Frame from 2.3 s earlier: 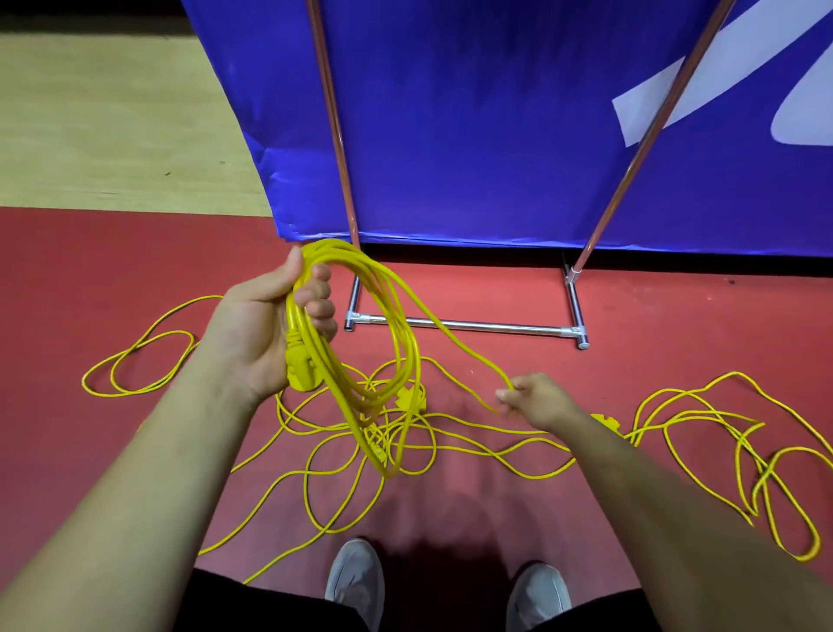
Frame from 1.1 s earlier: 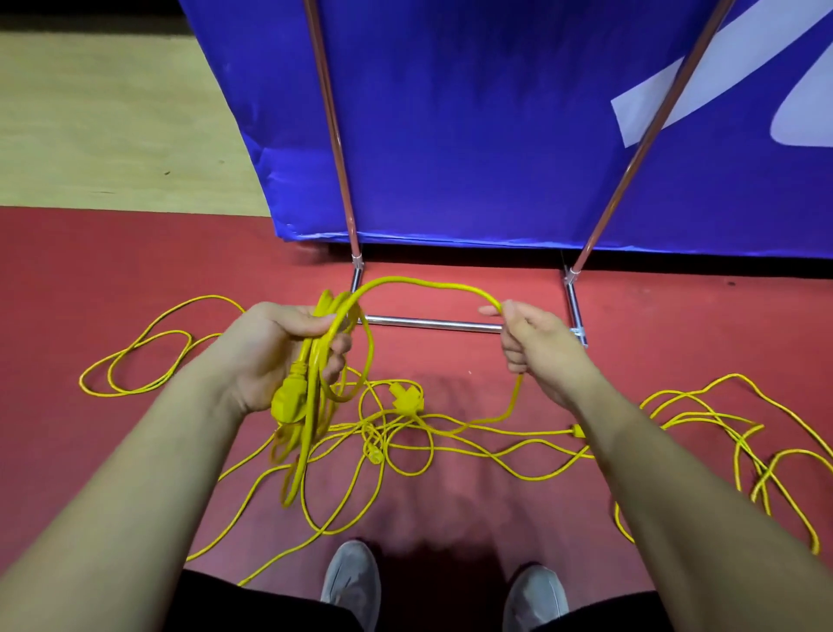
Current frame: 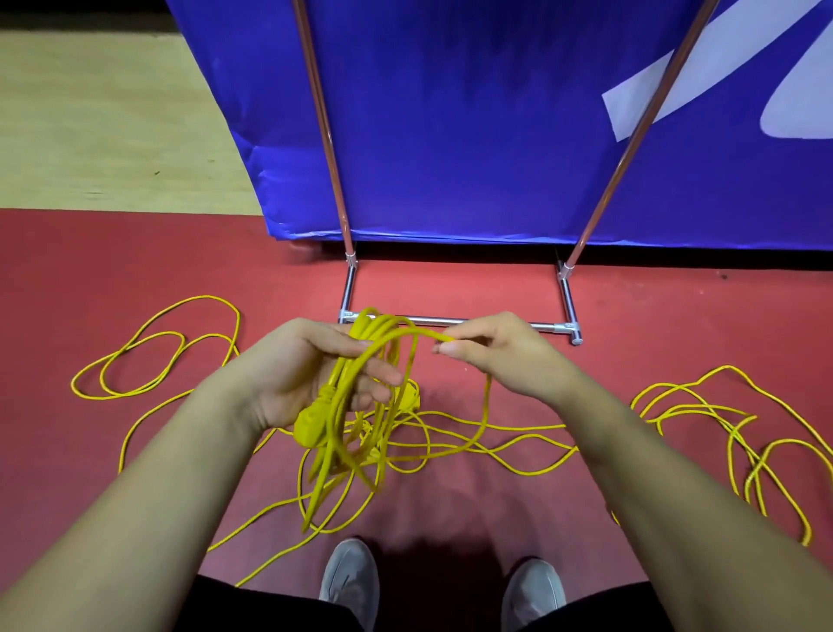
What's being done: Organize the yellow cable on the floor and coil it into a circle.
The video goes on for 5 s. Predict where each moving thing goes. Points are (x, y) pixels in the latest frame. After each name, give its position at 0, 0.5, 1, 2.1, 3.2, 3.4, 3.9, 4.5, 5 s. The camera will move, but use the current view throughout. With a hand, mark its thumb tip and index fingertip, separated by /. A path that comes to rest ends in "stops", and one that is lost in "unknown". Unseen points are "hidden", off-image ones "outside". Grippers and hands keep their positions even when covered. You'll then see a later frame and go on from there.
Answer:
yellow extension cable: (354, 401) (368, 405) (317, 337) (335, 381) (344, 399) (348, 411) (368, 409) (346, 342) (328, 355)
left hand: (378, 356)/(387, 360) (377, 342)/(374, 349) (276, 256)/(293, 265) (363, 326)/(369, 335) (361, 350)/(364, 353) (370, 348)/(379, 362) (392, 350)/(393, 363) (315, 257)/(321, 275) (356, 310)/(358, 314)
right hand: (440, 348)/(436, 354) (463, 350)/(475, 358) (501, 383)/(512, 393) (485, 318)/(469, 325) (476, 351)/(470, 363) (445, 328)/(433, 337) (418, 332)/(429, 324) (498, 404)/(511, 407) (434, 403)/(446, 410)

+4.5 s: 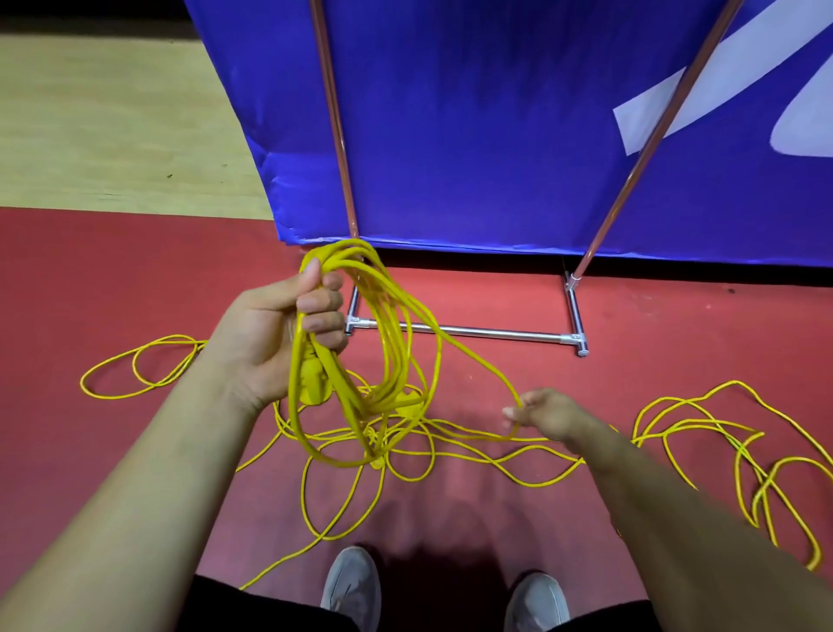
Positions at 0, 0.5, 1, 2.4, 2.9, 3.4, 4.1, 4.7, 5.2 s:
yellow extension cable: (358, 349) (343, 363) (391, 403) (394, 430) (402, 419) (361, 368) (353, 383) (366, 400) (385, 427)
left hand: (334, 266)/(339, 284) (372, 319)/(372, 322) (395, 335)/(401, 341) (418, 391)/(428, 391) (437, 368)/(444, 380) (345, 297)/(349, 312) (398, 339)/(399, 343) (389, 335)/(397, 354) (412, 367)/(418, 386)
right hand: (505, 414)/(519, 417) (445, 413)/(458, 419) (482, 374)/(485, 383) (450, 341)/(452, 356) (444, 348)/(447, 360) (517, 385)/(535, 392) (439, 438)/(449, 445) (507, 337)/(493, 342) (466, 363)/(463, 376)

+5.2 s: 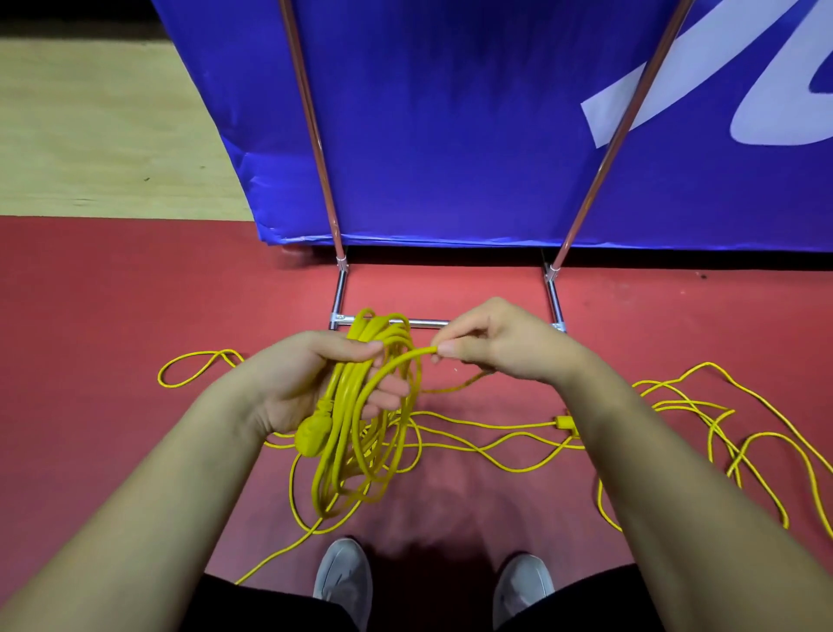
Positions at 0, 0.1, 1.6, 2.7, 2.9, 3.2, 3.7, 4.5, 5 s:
yellow extension cable: (361, 410) (366, 416) (330, 382) (293, 360) (343, 385) (392, 408) (336, 393) (359, 397) (352, 412)
left hand: (384, 352)/(391, 369) (391, 360)/(406, 377) (336, 310)/(345, 329) (323, 295)/(330, 309) (379, 343)/(384, 355) (367, 309)/(368, 326) (344, 334)/(356, 343) (352, 326)/(355, 332) (386, 372)/(403, 378)
right hand: (438, 348)/(436, 360) (409, 359)/(411, 368) (473, 333)/(470, 344) (450, 396)/(455, 394) (414, 371)/(409, 374) (471, 350)/(480, 360) (482, 292)/(466, 303) (448, 376)/(466, 388) (400, 366)/(415, 378)

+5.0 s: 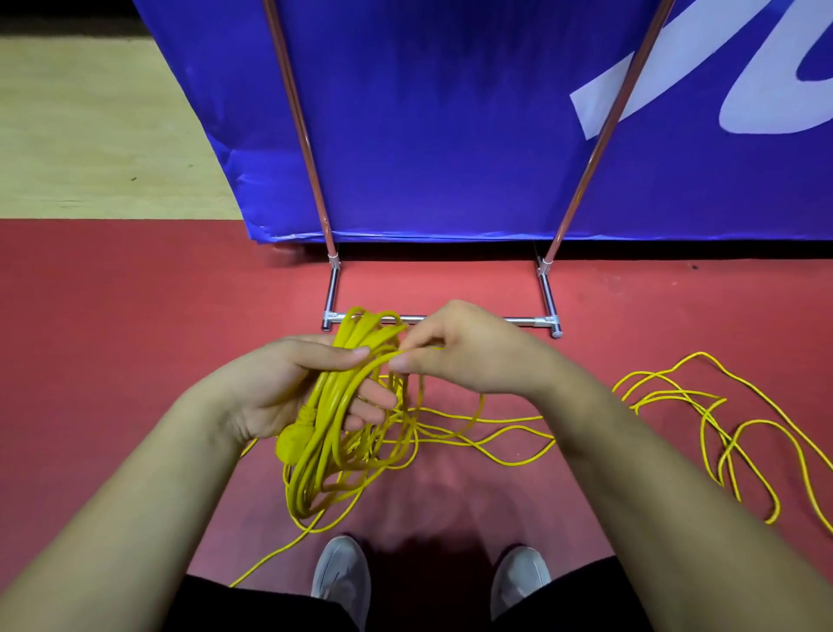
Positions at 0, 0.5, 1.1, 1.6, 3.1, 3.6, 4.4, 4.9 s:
yellow extension cable: (341, 410) (344, 398) (356, 413) (316, 351) (354, 389) (323, 387) (324, 386) (340, 375)
left hand: (373, 370)/(392, 375) (353, 344)/(358, 348) (372, 356)/(378, 364) (290, 282)/(303, 287) (365, 357)/(389, 351) (332, 331)/(331, 328) (327, 348)/(335, 341) (359, 348)/(372, 338)
right hand: (389, 363)/(405, 374) (446, 346)/(451, 361) (424, 337)/(440, 346) (472, 362)/(479, 364) (395, 337)/(399, 348) (453, 377)/(450, 376) (433, 303)/(426, 314) (403, 284)/(408, 317)

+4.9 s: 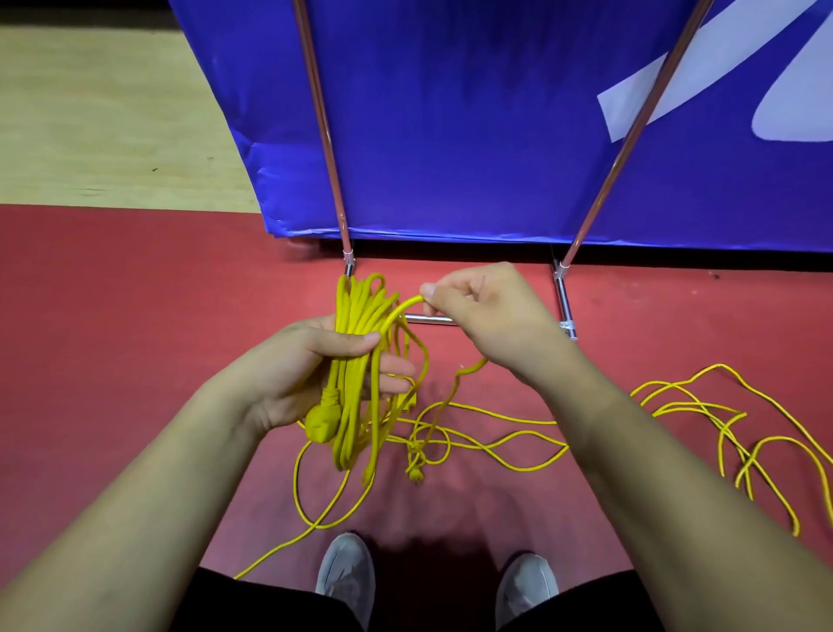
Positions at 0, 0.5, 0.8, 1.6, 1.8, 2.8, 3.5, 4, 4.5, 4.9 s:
yellow extension cable: (359, 373) (388, 398) (359, 370) (309, 336) (351, 347) (371, 388) (358, 394) (361, 382) (366, 381) (294, 328)
left hand: (381, 346)/(393, 336) (403, 353)/(395, 350) (348, 322)/(357, 318) (345, 311)/(350, 304) (384, 340)/(395, 341) (385, 352)/(381, 347) (372, 343)/(398, 338) (355, 313)/(362, 328) (346, 312)/(351, 322) (310, 279)/(305, 289)
right hand: (427, 283)/(431, 317) (440, 297)/(452, 309) (460, 347)/(476, 355) (399, 366)/(404, 376) (402, 324)/(416, 349) (397, 340)/(426, 355) (432, 340)/(435, 354) (467, 361)/(489, 372) (452, 340)/(470, 358) (475, 309)/(479, 316)

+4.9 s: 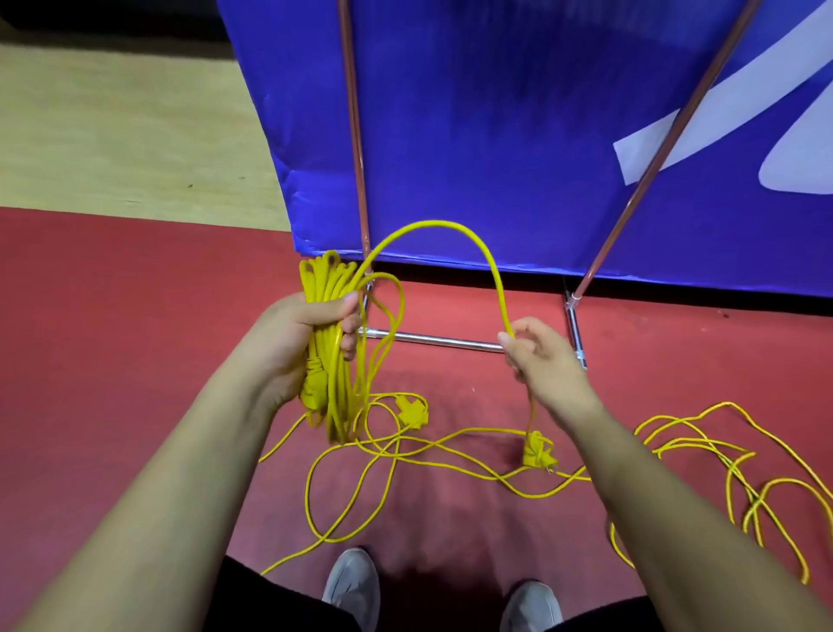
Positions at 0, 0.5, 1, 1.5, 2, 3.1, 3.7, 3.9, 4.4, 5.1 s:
yellow extension cable: (338, 344) (365, 365) (357, 364) (360, 375) (416, 401) (395, 415) (385, 398) (388, 387) (414, 414) (403, 413)
left hand: (360, 302)/(357, 310) (373, 311)/(370, 318) (365, 310)/(363, 318) (398, 338)/(403, 346) (458, 371)/(461, 379) (430, 356)/(425, 357) (398, 354)/(406, 356) (390, 339)/(406, 339) (430, 359)/(422, 360) (431, 371)/(431, 375)
right hand: (498, 335)/(503, 342) (508, 294)/(498, 300) (496, 337)/(495, 352) (488, 406)/(475, 423) (460, 370)/(450, 390) (455, 382)/(480, 390) (474, 334)/(470, 347) (497, 337)/(488, 350) (451, 377)/(474, 382) (446, 353)/(441, 343)

